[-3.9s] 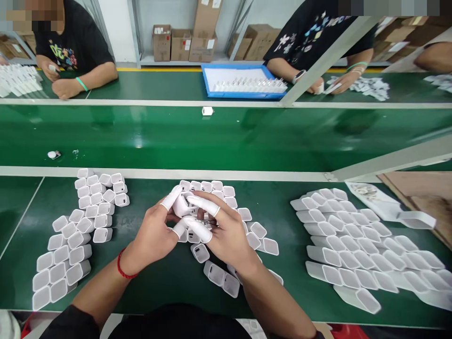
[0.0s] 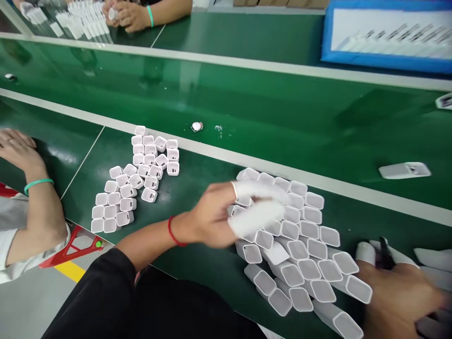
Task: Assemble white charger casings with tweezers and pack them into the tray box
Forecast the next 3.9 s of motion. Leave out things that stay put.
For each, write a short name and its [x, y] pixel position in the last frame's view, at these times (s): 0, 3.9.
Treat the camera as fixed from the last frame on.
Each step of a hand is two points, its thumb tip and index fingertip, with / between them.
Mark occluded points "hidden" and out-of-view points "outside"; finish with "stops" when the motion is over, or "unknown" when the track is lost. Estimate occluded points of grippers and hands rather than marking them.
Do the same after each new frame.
left hand: [250, 188]/[254, 174] [160, 181]/[159, 178]
right hand: [358, 241]/[370, 241] [363, 260]/[354, 285]

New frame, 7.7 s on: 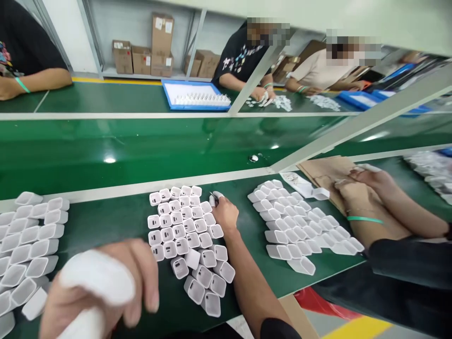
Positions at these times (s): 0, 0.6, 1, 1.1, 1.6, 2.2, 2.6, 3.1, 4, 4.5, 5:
black metal tweezers: [215, 199] [213, 199] [221, 199] [221, 200] [216, 201] [213, 197] [212, 198] [213, 198] [213, 199] [217, 198] [162, 171]
white charger casing: [155, 199] [155, 199] [155, 199] [155, 199] [155, 199] [152, 194] [140, 195] [164, 210] [171, 226] [193, 267] [216, 302]
left hand: [103, 305]/[133, 274] [138, 198]/[139, 195] [146, 210]/[147, 204] [146, 211]/[148, 204] [153, 213]/[150, 213] [149, 201]/[145, 193] [145, 197]/[135, 193] [163, 225]/[157, 201] [165, 238]/[162, 214] [196, 282]/[200, 249] outside/[215, 289]
right hand: [213, 197]/[214, 193] [211, 200]/[212, 201] [216, 196]/[217, 194] [215, 197]/[216, 194] [211, 199]/[210, 194] [211, 198]/[208, 192] [210, 197]/[208, 192] [209, 197]/[208, 194] [209, 198]/[208, 194] [211, 195]/[212, 192] [159, 173]/[154, 170]

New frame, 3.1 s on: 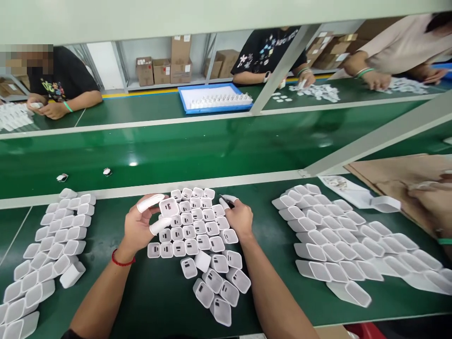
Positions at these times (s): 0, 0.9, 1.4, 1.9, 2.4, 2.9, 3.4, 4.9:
black metal tweezers: [229, 202] [229, 204] [233, 203] [174, 174] [155, 170] [189, 182] [239, 211] [213, 239]
white charger casing: [169, 207] [168, 221] [176, 264] [196, 299] [175, 289] [148, 276] [173, 231] [177, 222]
small charger circuit board: [107, 171] [107, 171] [107, 171] [107, 171] [128, 173] [48, 204] hidden [182, 222]
left hand: [168, 221]/[162, 199] [169, 233]/[163, 208] [191, 272]/[194, 242] [210, 337]/[211, 284] unknown
right hand: [223, 201]/[223, 198] [224, 203]/[223, 199] [225, 199]/[228, 197] [171, 176]/[167, 173] [149, 172]/[153, 168] [175, 183]/[170, 181] [211, 209]/[206, 198] [197, 236]/[188, 218]

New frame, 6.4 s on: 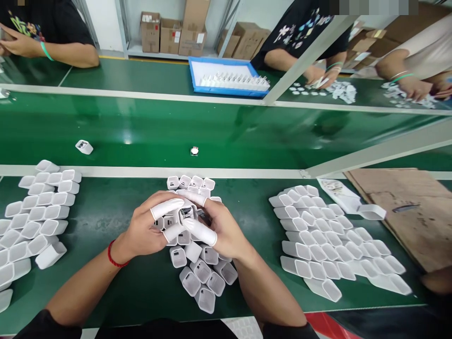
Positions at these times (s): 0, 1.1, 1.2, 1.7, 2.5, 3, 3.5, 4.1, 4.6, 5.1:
black metal tweezers: [210, 217] [206, 211] [206, 213] [205, 206] [204, 209] [203, 216] [206, 205] [204, 206] [255, 211] [219, 245]
white charger casing: [185, 214] [188, 218] [189, 217] [185, 213] [185, 214] [187, 215] [161, 189] [157, 184] [164, 195] [173, 202]
small charger circuit board: [186, 216] [188, 215] [189, 214] [185, 214] [185, 215] hidden hidden hidden [164, 195] [172, 204]
left hand: [184, 225]/[187, 202] [191, 233]/[190, 207] [191, 232]/[190, 206] [186, 224]/[186, 202] [184, 224]/[187, 202] [186, 226]/[186, 203] [158, 189]/[157, 184] [145, 172]/[156, 180] [169, 207]/[161, 180] [176, 210]/[181, 192]
right hand: [181, 223]/[174, 193] [181, 222]/[176, 199] [183, 219]/[175, 197] [180, 217]/[173, 198] [180, 220]/[171, 197] [178, 220]/[173, 200] [195, 195]/[181, 217] [185, 201]/[175, 204] [276, 203]/[228, 203] [207, 243]/[201, 219]

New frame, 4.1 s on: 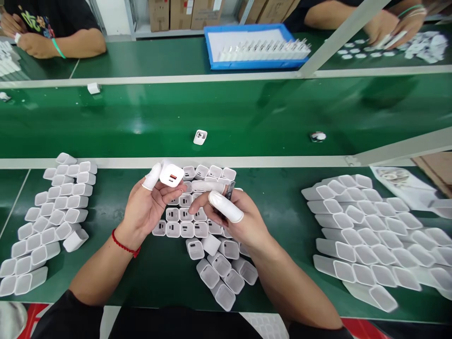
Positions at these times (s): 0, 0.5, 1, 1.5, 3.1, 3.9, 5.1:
black metal tweezers: [227, 199] [299, 207] [248, 246] [229, 258] [303, 257] [234, 236] [308, 249]
white charger casing: [172, 175] [181, 187] [190, 195] [198, 194] [186, 187] [194, 199] [190, 191]
small charger circuit board: hidden [180, 187] [190, 197] [197, 196] [185, 187] [193, 200] hidden
left hand: [158, 162]/[171, 171] [185, 200]/[177, 170] [193, 203]/[201, 184] [193, 202]/[204, 188] [188, 198]/[183, 173] [190, 212]/[194, 189] [189, 199]/[198, 184]
right hand: [205, 193]/[192, 197] [333, 197]/[259, 196] [232, 242]/[226, 214] [218, 231]/[203, 219] [295, 266]/[260, 221] [221, 215]/[208, 191] [289, 244]/[262, 206]

